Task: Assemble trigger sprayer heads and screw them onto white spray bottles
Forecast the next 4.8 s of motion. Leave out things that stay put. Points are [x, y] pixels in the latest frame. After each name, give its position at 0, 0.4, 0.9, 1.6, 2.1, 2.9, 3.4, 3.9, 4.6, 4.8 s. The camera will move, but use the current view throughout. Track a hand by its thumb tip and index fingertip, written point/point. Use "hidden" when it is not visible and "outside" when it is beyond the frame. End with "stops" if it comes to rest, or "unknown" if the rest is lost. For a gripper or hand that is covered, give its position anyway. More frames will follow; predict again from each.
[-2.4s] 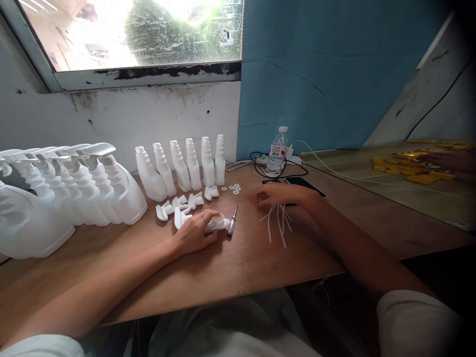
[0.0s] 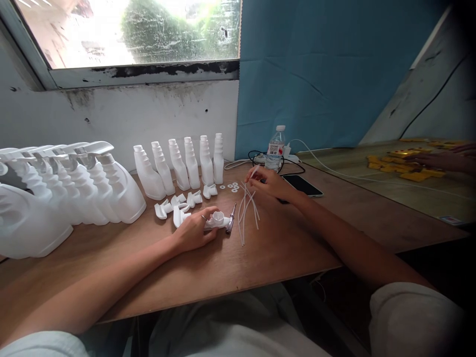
white trigger sprayer head: [217, 221] [217, 221] [217, 220] [217, 221] [217, 220] [219, 213] [228, 208] [273, 158] outside [255, 52]
white plastic spray bottle: [150, 177] [150, 177] [150, 177] [150, 177] [150, 177] [150, 177] [150, 177] [151, 170] [178, 185] [194, 204]
thin white dip tube: [248, 181] [240, 177] [249, 168] [242, 173] [223, 169] [209, 167] [230, 168] [223, 155] [252, 101] [221, 134]
left hand: [214, 229]/[218, 211] [215, 228]/[222, 211] [214, 228]/[220, 211] [214, 228]/[219, 211] [214, 227]/[219, 209] [220, 222]/[215, 200] [154, 143]/[137, 127] [153, 144]/[134, 114] [195, 171]/[198, 129] [200, 181]/[205, 149]
right hand: [250, 182]/[250, 180] [238, 190]/[240, 187] [229, 197]/[228, 199] [222, 205]/[223, 210] [215, 207]/[222, 211] [228, 207]/[217, 208] [234, 203]/[227, 200] [260, 147]/[272, 125] [333, 19]/[317, 45] [242, 94]/[238, 104]

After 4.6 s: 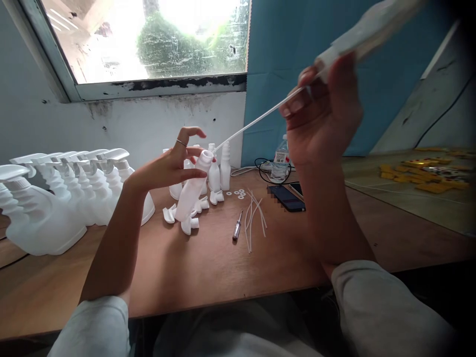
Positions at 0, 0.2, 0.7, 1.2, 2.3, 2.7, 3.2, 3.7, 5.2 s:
white trigger sprayer head: [368, 32] [266, 76] [202, 156] [192, 162] [199, 159] [199, 158] [200, 159] [200, 161] [204, 163]
white plastic spray bottle: [191, 190] [205, 208] [203, 212] [199, 218] [201, 216] [202, 215] [202, 216] [203, 217] [206, 219]
thin white dip tube: [262, 116] [233, 144] hidden hidden hidden hidden hidden hidden hidden
left hand: [206, 177]/[210, 139] [211, 187]/[217, 158] [204, 193]/[200, 188] [182, 147]/[192, 144] [196, 157]/[190, 160] [199, 155]/[192, 159] [199, 155]/[194, 158] [201, 158]/[194, 161] [200, 149]/[199, 161]
right hand: [334, 53]/[321, 71] [254, 111]/[249, 118] [208, 172]/[207, 167] [196, 178]/[204, 172] [204, 173]/[191, 175] [200, 177]/[197, 171] [199, 176]/[196, 172] [194, 175]/[193, 175] [204, 179]/[198, 186]

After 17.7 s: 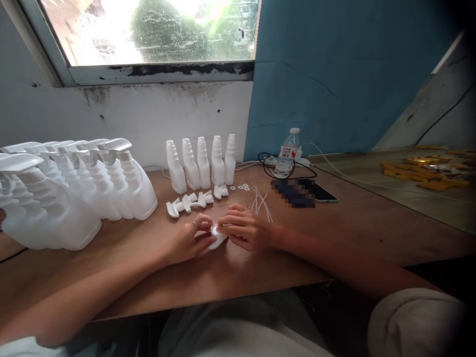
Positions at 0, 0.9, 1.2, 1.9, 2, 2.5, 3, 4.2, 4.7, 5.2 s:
thin white dip tube: hidden hidden hidden hidden hidden hidden [247, 211] [253, 180] [240, 188] [231, 199]
left hand: [215, 238]/[215, 227] [215, 241]/[220, 238] [215, 242]/[219, 238] [213, 241]/[217, 236] [213, 241]/[216, 237] [213, 242]/[217, 240] [213, 241]/[214, 239] [222, 246]/[226, 236] stops
right hand: [227, 233]/[219, 234] [224, 239]/[223, 237] [224, 239]/[222, 239] [231, 224]/[223, 223] [237, 212]/[231, 212] [255, 203]/[251, 207] [254, 203]/[250, 208] [233, 211]/[229, 213] [224, 224]/[221, 225] [224, 223]/[223, 230]

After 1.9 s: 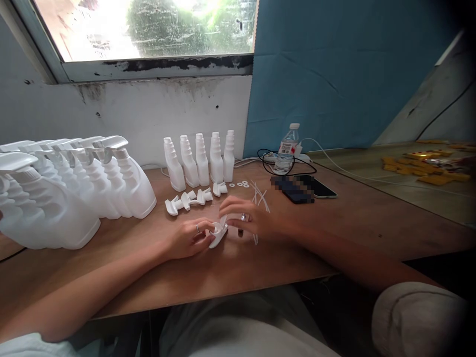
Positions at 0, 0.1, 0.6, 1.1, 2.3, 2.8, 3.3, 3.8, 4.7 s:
thin white dip tube: hidden hidden hidden [246, 208] [251, 176] [239, 184] [230, 195] [240, 193] [233, 191]
left hand: [212, 238]/[216, 233] [212, 238]/[215, 233] [212, 239]/[216, 237] [212, 238]/[213, 236] [220, 243]/[225, 233] stops
right hand: [229, 221]/[221, 220] [236, 208]/[230, 209] [255, 199]/[251, 203] [253, 200]/[249, 204] [231, 207]/[227, 210] [222, 221]/[220, 222] [223, 220]/[222, 227] [223, 218]/[221, 225] [224, 223]/[225, 230]

